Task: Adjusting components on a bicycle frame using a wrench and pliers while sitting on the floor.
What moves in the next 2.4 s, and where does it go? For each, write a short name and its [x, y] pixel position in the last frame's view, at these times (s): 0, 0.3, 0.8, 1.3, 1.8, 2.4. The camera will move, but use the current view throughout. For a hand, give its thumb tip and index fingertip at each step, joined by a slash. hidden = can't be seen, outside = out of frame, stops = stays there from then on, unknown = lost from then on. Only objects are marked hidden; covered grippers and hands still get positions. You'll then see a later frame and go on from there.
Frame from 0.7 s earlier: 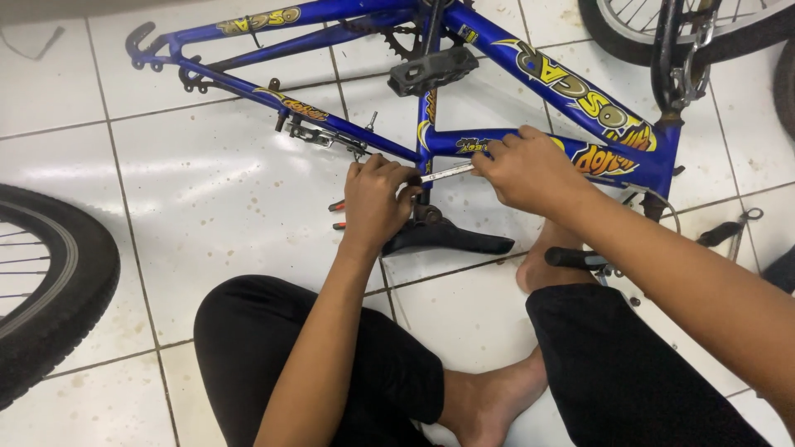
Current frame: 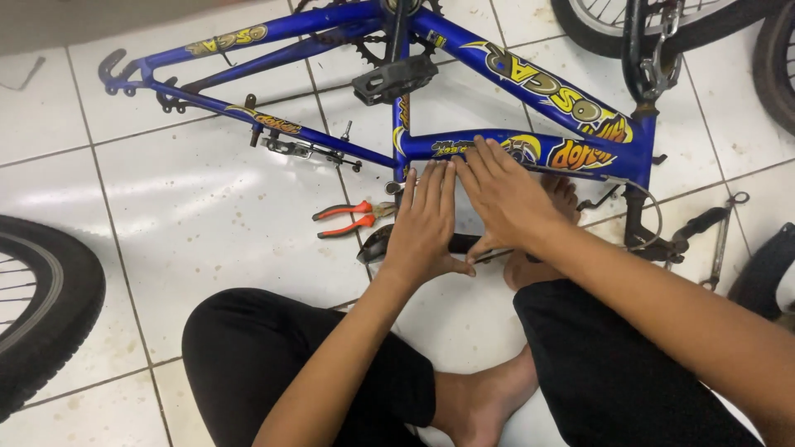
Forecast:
left hand: [468, 276]/[453, 165] [455, 258]/[461, 163] [454, 256]/[462, 175] [454, 251]/[468, 177] [455, 253]/[466, 179] [459, 254]/[466, 198]
right hand: [471, 263]/[457, 159] [483, 262]/[472, 161] [485, 258]/[474, 174] [485, 259]/[479, 176] [484, 250]/[480, 189] [485, 254]/[486, 210]

